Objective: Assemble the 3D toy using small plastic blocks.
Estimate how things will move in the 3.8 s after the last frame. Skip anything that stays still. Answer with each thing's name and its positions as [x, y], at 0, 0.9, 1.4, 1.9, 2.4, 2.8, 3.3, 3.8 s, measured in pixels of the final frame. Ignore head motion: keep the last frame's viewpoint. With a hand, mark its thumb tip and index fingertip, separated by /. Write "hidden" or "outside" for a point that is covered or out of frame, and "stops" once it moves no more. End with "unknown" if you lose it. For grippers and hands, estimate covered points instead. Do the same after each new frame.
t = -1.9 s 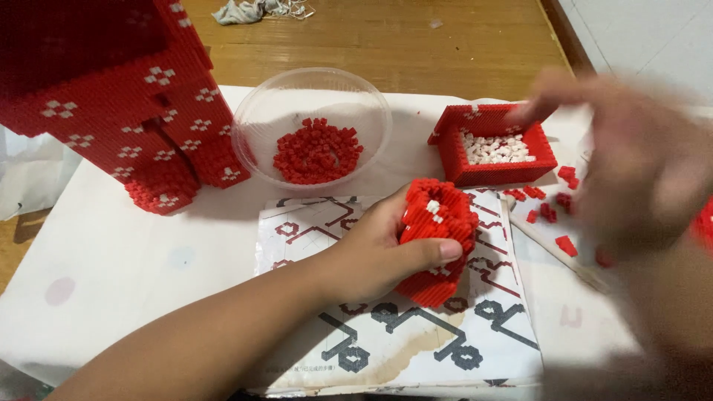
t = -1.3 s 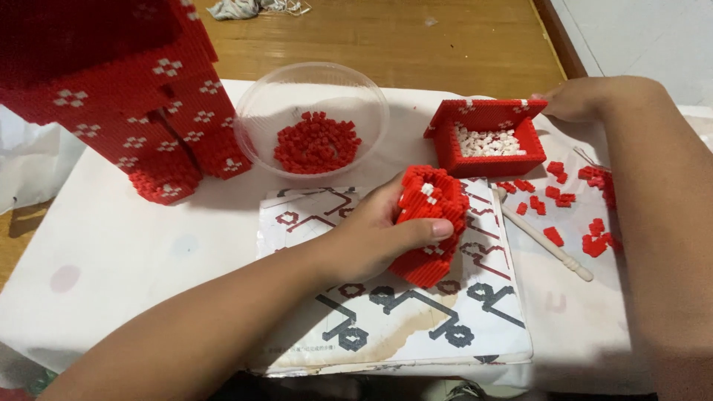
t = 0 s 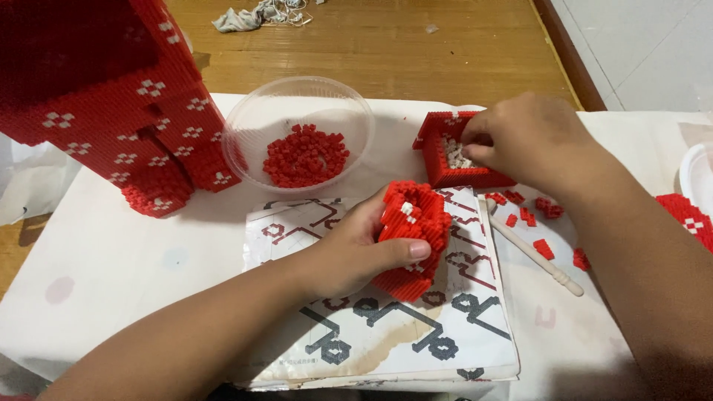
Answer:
hollow red block section with white flowers: [411, 236] [414, 224] [397, 222] stops
small white block: hidden hidden [421, 243] [415, 255] [414, 257] [414, 255] hidden hidden
left hand: [425, 246]/[433, 209] [433, 257]/[429, 197] [430, 276]/[431, 197] [426, 281]/[427, 196] [427, 280]/[429, 199] [422, 276]/[431, 199] [421, 267]/[430, 196] [420, 268]/[428, 202]
right hand: [471, 149]/[472, 148] [439, 197]/[444, 180] [418, 266]/[429, 242] [415, 274]/[427, 257] [415, 273]/[426, 260] [412, 266]/[427, 265] [411, 255]/[423, 253] [410, 256]/[413, 255]

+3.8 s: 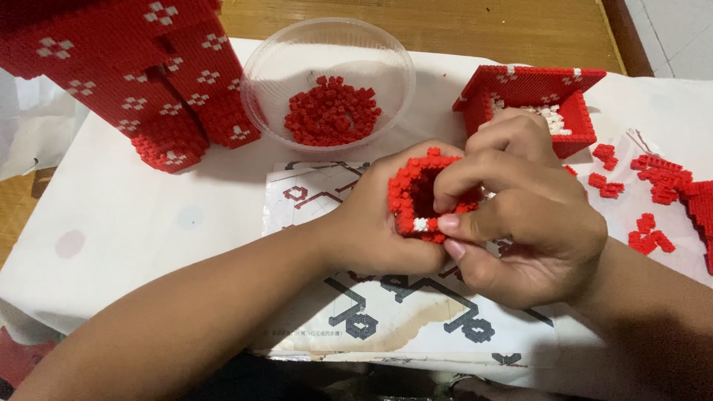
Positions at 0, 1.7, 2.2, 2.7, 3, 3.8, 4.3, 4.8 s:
hollow red block section with white flowers: [423, 197] [442, 176] [462, 196] [453, 186] [432, 172] [418, 168] [430, 174] [438, 186]
tapered hollow red block section: [701, 217] [701, 217] outside outside [657, 177] [577, 175] [579, 180] [586, 197]
small white block: hidden [433, 150] [443, 160] [428, 155] [398, 140] [402, 132] [404, 126] [412, 174]
left hand: [453, 247]/[468, 173] [437, 190]/[468, 164] [446, 189]/[483, 167] [458, 207]/[469, 158] [432, 181]/[463, 143] [398, 119]/[447, 135] [432, 154]/[475, 149] [438, 219]/[455, 158]
right hand: [450, 234]/[453, 233] [610, 104]/[614, 61] [686, 215]/outside [652, 195]/outside [515, 196]/[606, 77] [571, 121]/[476, 105] [540, 174]/[490, 126] [552, 237]/[500, 162]

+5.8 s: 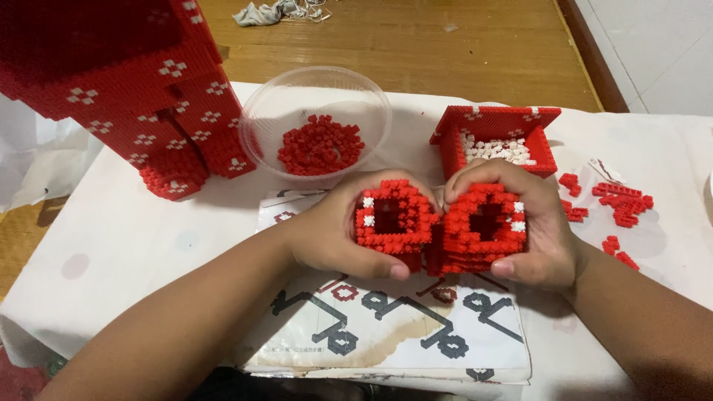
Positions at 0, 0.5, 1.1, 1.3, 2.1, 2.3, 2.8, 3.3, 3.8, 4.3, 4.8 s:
hollow red block section with white flowers: [394, 221] [391, 222] [388, 220] [393, 211] [400, 226] [399, 224] [398, 212] [392, 202] [392, 200] [413, 217] [414, 235]
tapered hollow red block section: [482, 226] [476, 225] [472, 221] [472, 208] [473, 214] [481, 211] [484, 208] [477, 204] [480, 208] [493, 205] [495, 208]
small white block: [369, 221] [366, 224] [362, 224] [367, 216] [373, 237] [372, 233] [375, 225] [364, 212] [364, 212] [395, 231] [391, 251]
left hand: [404, 274]/[431, 203] [405, 272]/[434, 204] [407, 268]/[435, 168] [416, 263]/[426, 146] [418, 282]/[439, 184] [418, 278]/[435, 173] [424, 259]/[428, 160] [415, 243]/[423, 163] [414, 244]/[419, 154] [430, 279]/[456, 161] [418, 288]/[468, 171]
right hand: [493, 263]/[455, 194] [487, 263]/[451, 186] [483, 258]/[445, 155] [479, 240]/[474, 151] [499, 189]/[449, 173] [510, 187]/[457, 166] [553, 172]/[485, 159] [558, 162]/[460, 143] [553, 179]/[472, 160] [554, 175]/[498, 163] [548, 196]/[502, 167]

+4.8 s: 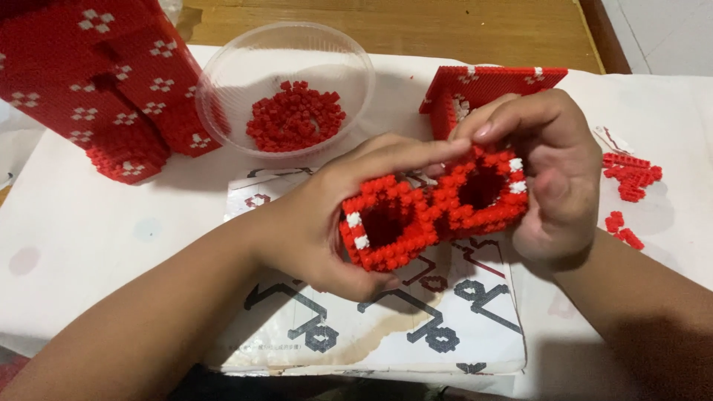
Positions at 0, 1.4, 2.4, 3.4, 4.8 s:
hollow red block section with white flowers: [387, 223] [376, 227] [372, 232] [374, 246] [376, 242]
tapered hollow red block section: [481, 189] [464, 198] [458, 198] [468, 211] [464, 210]
small white block: [361, 242] [350, 245] [345, 250] [348, 267] [352, 263]
small red block: hidden hidden hidden [560, 183] [537, 220]
left hand: [392, 282]/[450, 145] [389, 288]/[444, 155] [377, 293]/[445, 167] [370, 297]/[452, 180] [377, 299]/[451, 184]
right hand: [544, 174]/[491, 140] [478, 237]/[425, 185] [460, 244]/[422, 175] [561, 186]/[574, 193] [542, 229]/[536, 225]

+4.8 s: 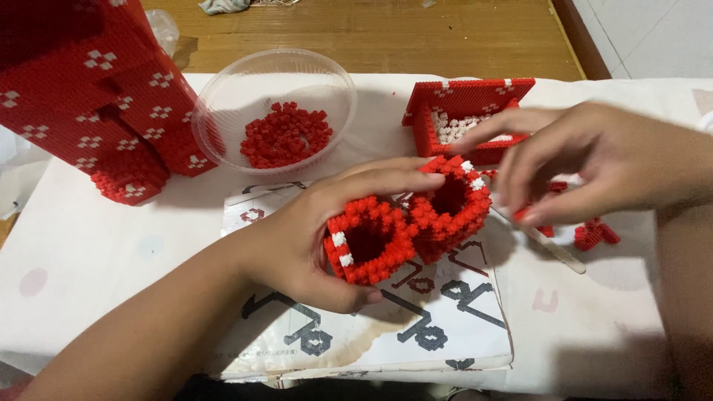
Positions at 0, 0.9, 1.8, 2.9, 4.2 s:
hollow red block section with white flowers: [369, 239] [365, 221] [390, 222] [386, 219] [382, 210]
tapered hollow red block section: [448, 205] [439, 176] [452, 163] [440, 157] [442, 154]
small white block: [346, 260] [342, 239] [377, 249] [378, 244] [372, 230]
small red block: [521, 214] [482, 212] [395, 250] [388, 246] [376, 236]
left hand: [372, 294]/[434, 182] [372, 277]/[426, 164] [389, 277]/[442, 161] [391, 273]/[436, 161] [399, 259]/[430, 154]
right hand: [526, 222]/[521, 219] [490, 218]/[482, 208] [413, 270]/[409, 246] [399, 260]/[383, 251] [403, 285]/[378, 246]

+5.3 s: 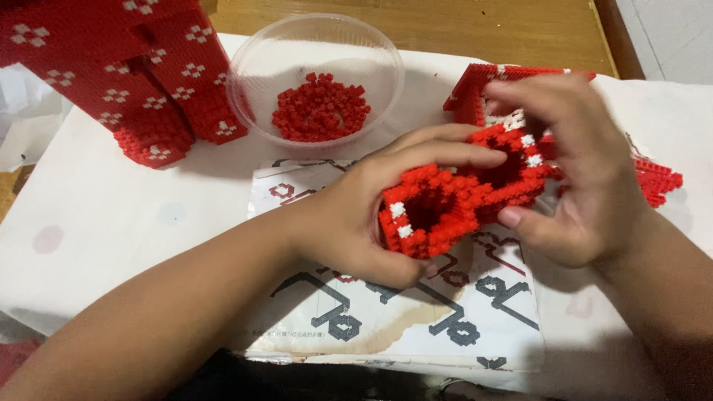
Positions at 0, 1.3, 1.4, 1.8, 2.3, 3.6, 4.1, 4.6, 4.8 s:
tapered hollow red block section: [507, 167] [509, 184] [507, 185] [510, 183] [513, 191] [512, 188] [511, 187] [510, 190] [514, 185]
small white block: [404, 231] [391, 230] [389, 232] [389, 235] [389, 231] [397, 231] [392, 213] [393, 228] [393, 225]
left hand: [422, 264]/[491, 157] [408, 265]/[488, 134] [404, 267]/[490, 146] [408, 270]/[491, 153] [405, 266]/[488, 152] [433, 273]/[494, 139] [421, 261]/[446, 167] [422, 268]/[490, 126] [422, 267]/[500, 139]
right hand: [509, 210]/[502, 96] [509, 223]/[503, 130] [509, 224]/[498, 130] [514, 235]/[499, 119] [517, 232]/[500, 140] [490, 235]/[504, 132] [489, 230]/[501, 137] [502, 238]/[521, 115] [487, 229]/[522, 106]

